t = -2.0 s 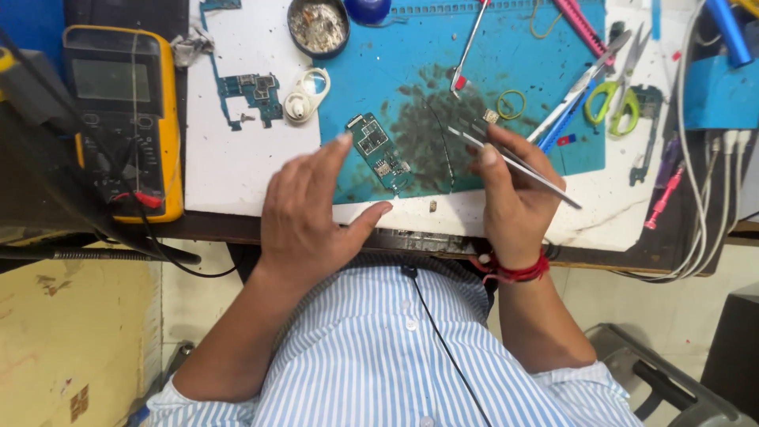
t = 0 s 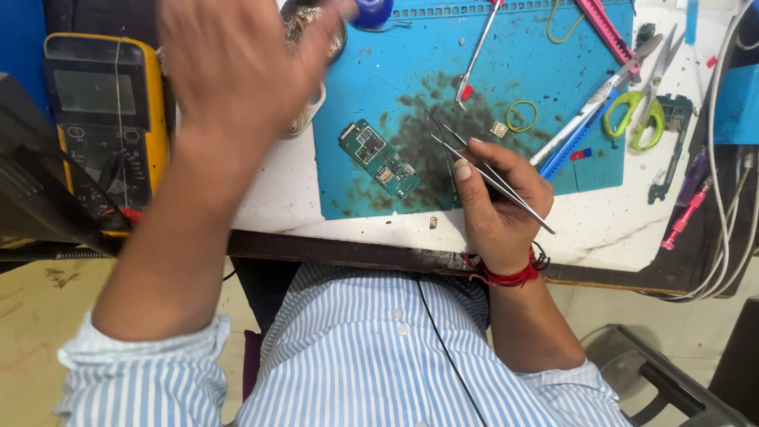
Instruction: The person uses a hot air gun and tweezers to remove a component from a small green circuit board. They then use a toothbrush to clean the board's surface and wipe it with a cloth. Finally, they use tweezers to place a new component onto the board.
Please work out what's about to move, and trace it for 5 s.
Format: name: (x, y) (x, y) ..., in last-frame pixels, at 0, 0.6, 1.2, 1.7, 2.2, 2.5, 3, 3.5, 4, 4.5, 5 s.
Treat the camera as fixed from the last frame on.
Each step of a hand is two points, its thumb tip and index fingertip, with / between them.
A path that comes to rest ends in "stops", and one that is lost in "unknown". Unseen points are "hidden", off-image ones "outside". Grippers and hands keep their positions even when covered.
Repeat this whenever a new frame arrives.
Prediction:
metal tweezers: (493, 179) (481, 208) (483, 169) (445, 166) (485, 164) (486, 165) (486, 166) (487, 170) (482, 202) (514, 181) (478, 255)
black and yellow hot air gun: (24, 160) (24, 160) (24, 160) (24, 160) (24, 160) (24, 160) (24, 160) (24, 160) (24, 160) (19, 150) outside
right hand: (463, 166)/(474, 146) (450, 209)/(455, 195) (461, 160)/(463, 140) (422, 166)/(424, 143) (459, 148)/(467, 123) (461, 149)/(469, 130) (460, 151)/(468, 135) (461, 155)/(467, 139) (447, 197)/(450, 180) (507, 171)/(501, 146) (447, 237)/(446, 226)

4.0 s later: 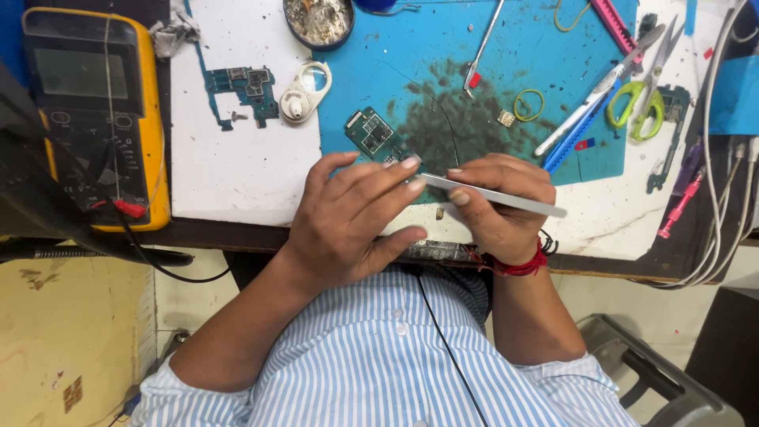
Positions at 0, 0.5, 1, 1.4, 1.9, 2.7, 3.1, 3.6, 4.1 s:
metal tweezers: (491, 196) (526, 174) (488, 253) (374, 246) (319, 291) (473, 171) (519, 156) (513, 159) (511, 161)
black and yellow hot air gun: (17, 148) outside outside (381, 225) (337, 293) (305, 79) (313, 87) stops
left hand: (420, 235)/(411, 185) (49, 230)/(16, 208) (31, 249)/(10, 228) (330, 307)/(295, 273) (291, 387)/(219, 260) outside/(293, 13) outside/(326, 30) outside/(330, 12) outside/(316, 25)
right hand: (454, 190)/(457, 171) (519, 163)/(512, 136) (455, 234)/(455, 223) (354, 244)/(343, 241) (309, 310)/(308, 309) (440, 177)/(456, 154) (492, 144)/(507, 120) (486, 150)/(498, 136) (482, 151)/(492, 136)

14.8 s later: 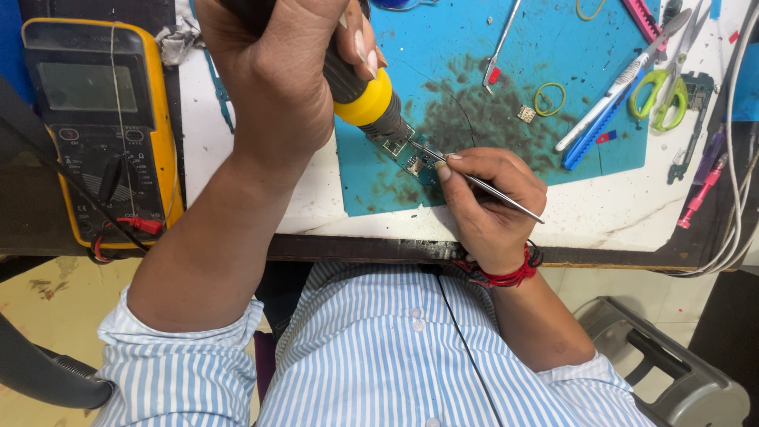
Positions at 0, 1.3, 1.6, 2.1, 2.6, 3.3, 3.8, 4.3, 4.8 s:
metal tweezers: (477, 181) (479, 181) (479, 181) (477, 180) (482, 174) (484, 171) (476, 171) (474, 172) (469, 148)
black and yellow hot air gun: (344, 83) (341, 85) (337, 81) (322, 76) (316, 82) (81, 134) outside outside (1, 171)
left hand: outside/(346, 47) outside/(343, 45) outside/(339, 41) outside/(320, 34) outside/(296, 35) outside outside/(54, 207) (67, 226)/(33, 210) (343, 218)/(319, 192)
right hand: (445, 169)/(452, 159) (445, 168)/(454, 158) (446, 168)/(455, 158) (446, 167)/(455, 157) (453, 164)/(464, 152) (454, 174)/(468, 160) (450, 177)/(463, 162) (452, 177)/(465, 157) (428, 175)/(463, 138)

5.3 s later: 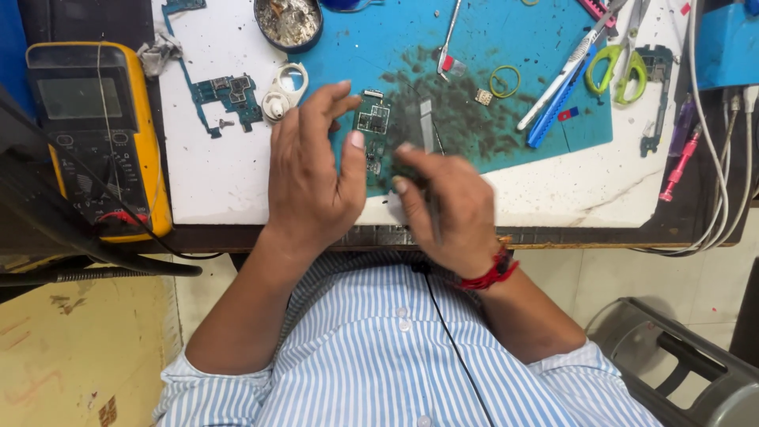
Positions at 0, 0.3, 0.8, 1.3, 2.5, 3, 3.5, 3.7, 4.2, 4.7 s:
metal tweezers: (431, 154) (460, 106) (460, 106) (460, 106) (415, 230) (298, 119) (313, 132) (313, 136) (327, 142) (329, 143)
white toothbrush: (569, 68) (569, 68) (584, 54) (599, 27) (490, 202) (528, 120) (510, 126) (505, 124) (493, 112) (475, 98)
left hand: (359, 140)/(341, 89) (389, 176)/(338, 117) (379, 172)/(345, 123) (378, 171)/(346, 123) (393, 243)/(404, 214) (342, 130)/(330, 113) (355, 129)/(344, 125) (355, 131)/(344, 125) (362, 135)/(348, 130) (363, 134)/(350, 131)
right hand: (394, 180)/(407, 144) (456, 167)/(519, 74) (572, 73)/(607, 43) (598, 79)/(616, 50) (439, 233)/(458, 202) (481, 153)/(474, 142) (467, 155)/(462, 145) (463, 157)/(459, 144) (471, 152)/(464, 115) (466, 142)/(477, 97)

